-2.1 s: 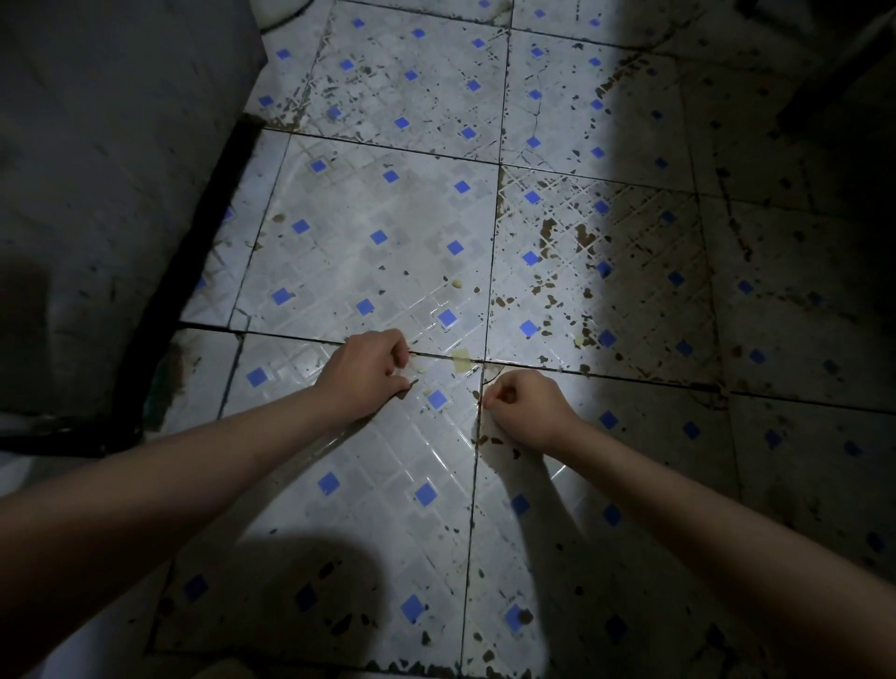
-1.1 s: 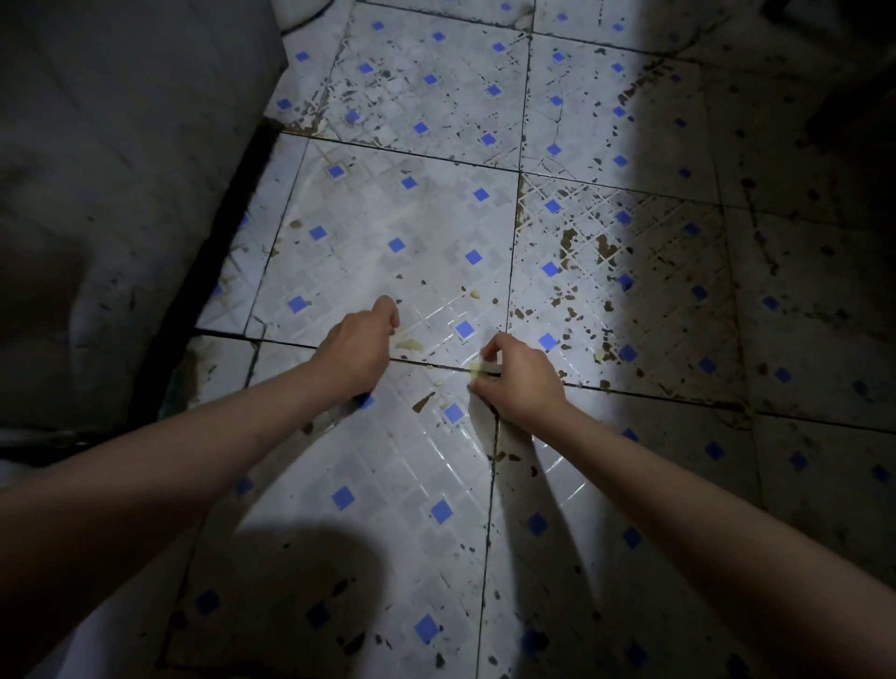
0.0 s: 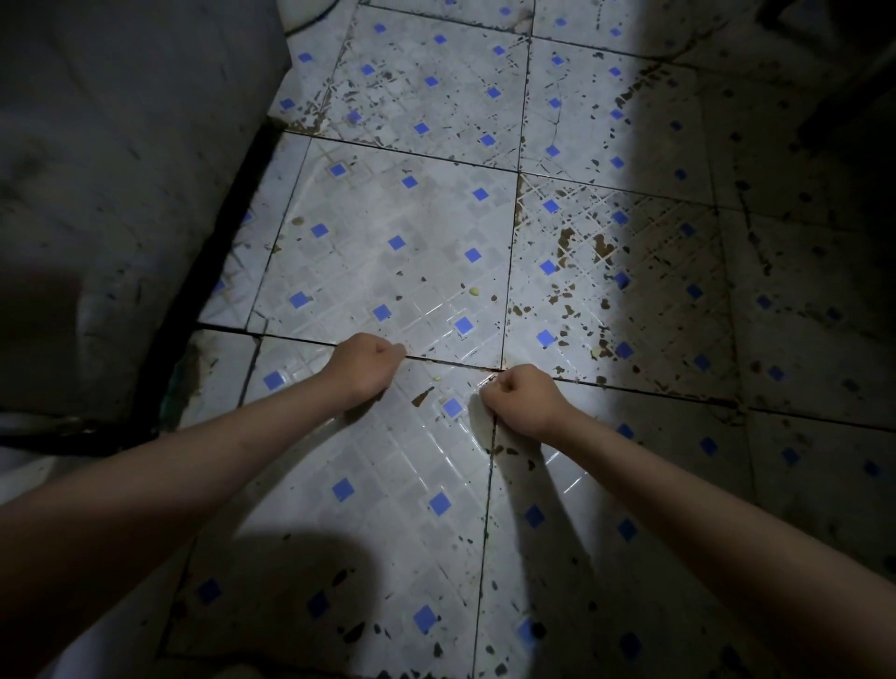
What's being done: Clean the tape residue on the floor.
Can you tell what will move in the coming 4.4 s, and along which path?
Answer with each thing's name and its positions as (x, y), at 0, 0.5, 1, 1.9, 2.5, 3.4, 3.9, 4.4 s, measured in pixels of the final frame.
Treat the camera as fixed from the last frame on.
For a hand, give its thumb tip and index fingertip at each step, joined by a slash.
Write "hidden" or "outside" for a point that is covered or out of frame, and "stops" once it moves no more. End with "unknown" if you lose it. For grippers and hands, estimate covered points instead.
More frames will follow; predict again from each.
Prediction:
left hand: (396, 344)/(390, 374) (401, 353)/(410, 377) (432, 358)/(425, 351) (421, 364)/(413, 361) (427, 367)/(421, 366) (388, 346)/(382, 372) (409, 373)/(415, 380) (435, 371)/(430, 365)
right hand: (484, 386)/(500, 408) (495, 392)/(474, 395) (474, 396)/(477, 396) (481, 398)/(481, 400) (480, 401)/(480, 401) (476, 404)/(479, 409) (481, 402)/(478, 406) (477, 402)/(475, 403)

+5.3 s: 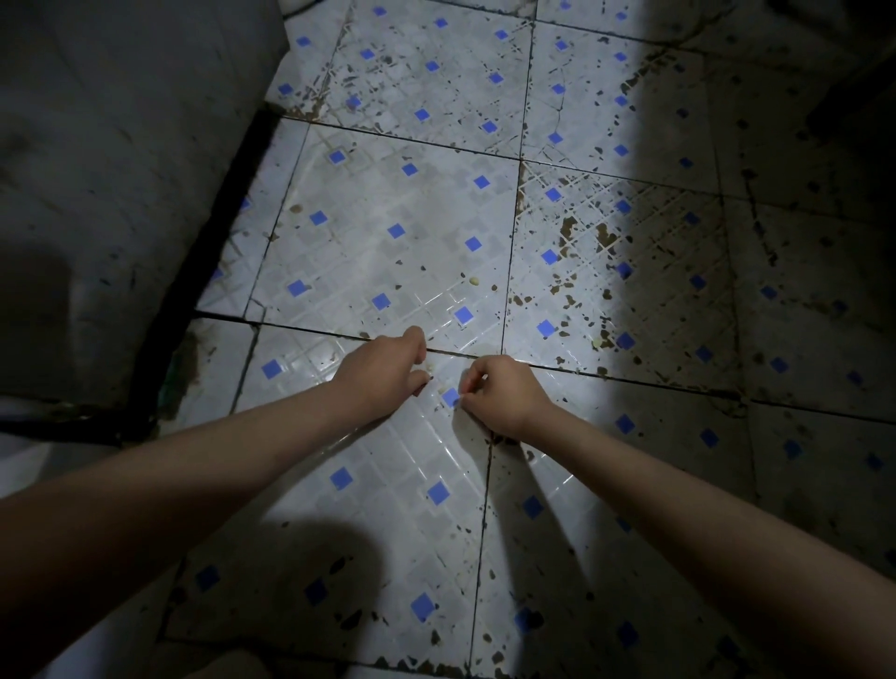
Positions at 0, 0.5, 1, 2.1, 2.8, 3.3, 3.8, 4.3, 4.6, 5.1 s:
left hand: (429, 364)/(416, 350) (422, 351)/(412, 353) (340, 356)/(331, 359) (401, 371)/(401, 366) (480, 281)/(472, 263) (478, 280)/(460, 268) (466, 281)/(449, 269) (459, 281)/(438, 280) (457, 278)/(446, 274) (490, 296)/(495, 320)
right hand: (468, 392)/(464, 392) (471, 395)/(465, 391) (444, 382)/(444, 390) (514, 355)/(502, 380) (523, 367)/(533, 365) (524, 365)/(534, 373) (551, 347)/(540, 357) (566, 355)/(538, 361) (554, 349)/(540, 365) (617, 331)/(605, 334)

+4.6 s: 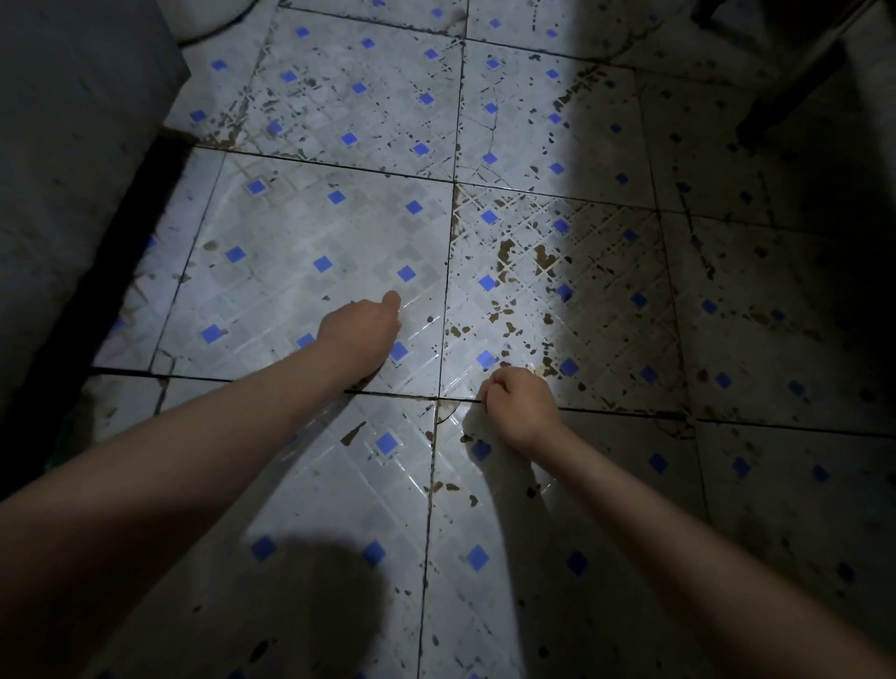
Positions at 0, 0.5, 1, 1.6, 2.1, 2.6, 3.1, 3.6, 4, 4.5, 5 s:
left hand: (390, 312)/(380, 307) (425, 330)/(432, 355) (425, 345)/(432, 365) (420, 403)/(417, 423) (402, 477)/(398, 485) (374, 524)/(365, 548) (369, 535)/(347, 587) (319, 673)/outside unknown
right hand: (496, 382)/(483, 399) (559, 359)/(548, 362) (538, 361)/(543, 363) (541, 414)/(522, 425) (512, 486)/(516, 491) (485, 545)/(495, 555) (507, 563)/(522, 566) outside unknown

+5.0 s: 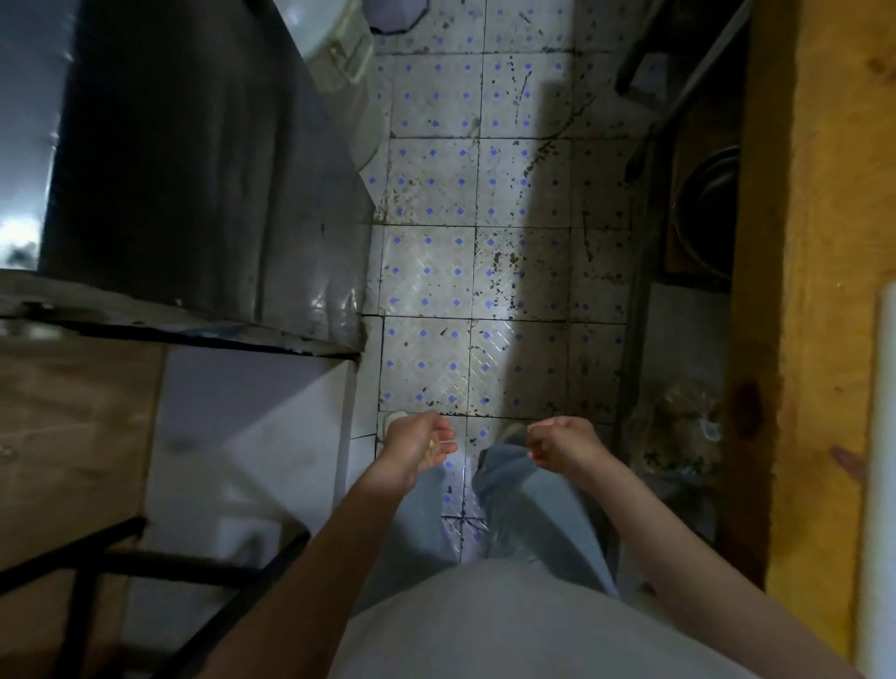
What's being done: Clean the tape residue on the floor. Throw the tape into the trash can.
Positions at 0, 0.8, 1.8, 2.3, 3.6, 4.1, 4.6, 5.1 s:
narrow yellowish tape scrap: (433, 447) (432, 465) hidden hidden hidden hidden hidden hidden
left hand: (439, 417)/(447, 425) (457, 452)/(460, 463) (528, 660)/outside outside outside outside outside outside
right hand: (528, 445)/(527, 440) (525, 497)/(515, 495) outside outside outside outside outside outside

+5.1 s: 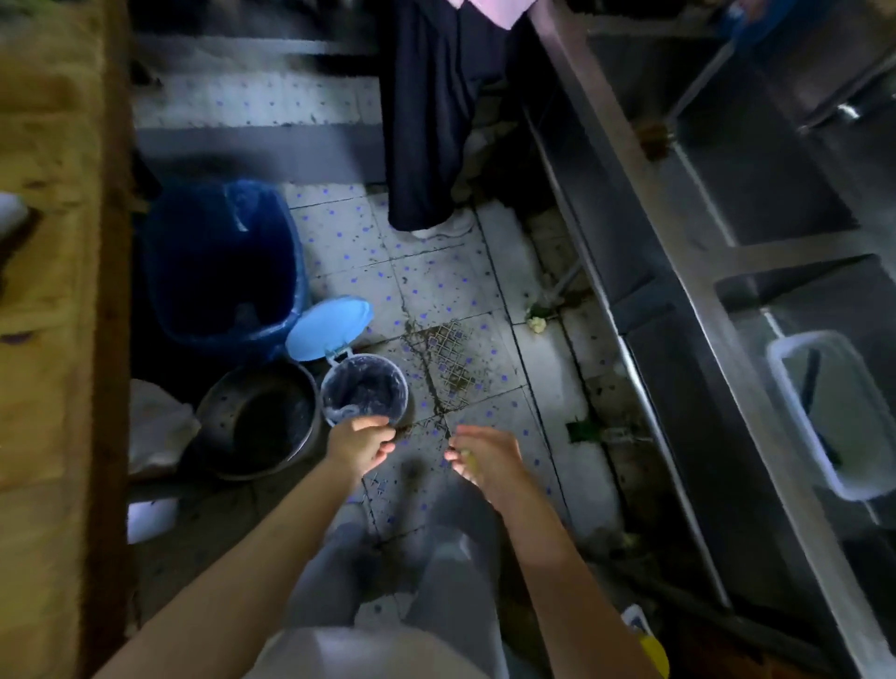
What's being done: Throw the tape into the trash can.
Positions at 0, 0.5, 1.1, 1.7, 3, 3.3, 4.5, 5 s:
larger yellowish tape scrap: (468, 459) (452, 368) (415, 373) (389, 376) (377, 385) (377, 385) hidden hidden
left hand: (391, 438)/(393, 424) (401, 404)/(391, 396) (376, 399)/(366, 387) (359, 394)/(360, 389) (354, 391)/(357, 387) (365, 390)/(368, 387) (364, 447)/(347, 439) (349, 535)/(317, 526)
right hand: (449, 449)/(448, 435) (439, 372)/(433, 362) (402, 365)/(398, 361) (387, 367)/(384, 366) (393, 371)/(393, 376) (394, 366)/(391, 367) (403, 403)/(392, 390) (379, 469)/(356, 451)

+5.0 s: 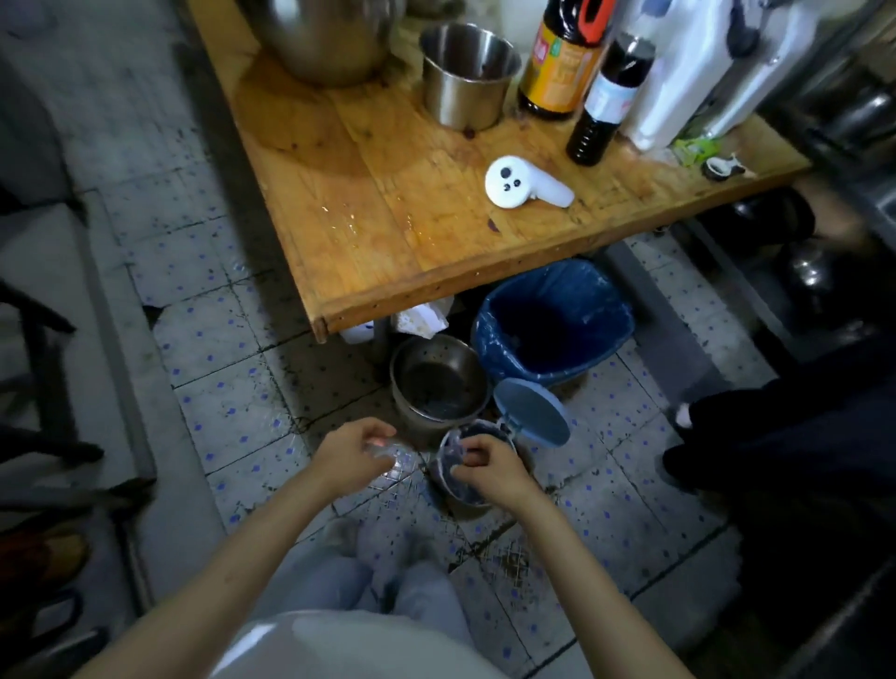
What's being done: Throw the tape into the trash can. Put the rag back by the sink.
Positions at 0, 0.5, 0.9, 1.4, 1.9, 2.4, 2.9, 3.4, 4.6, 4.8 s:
left hand: (393, 459)/(394, 431) (335, 465)/(326, 438) (190, 554)/(175, 524) outside outside outside outside outside outside outside
right hand: (449, 472)/(456, 448) (393, 439)/(385, 406) (265, 470)/(251, 441) (89, 479)/(74, 449) outside outside outside outside outside outside

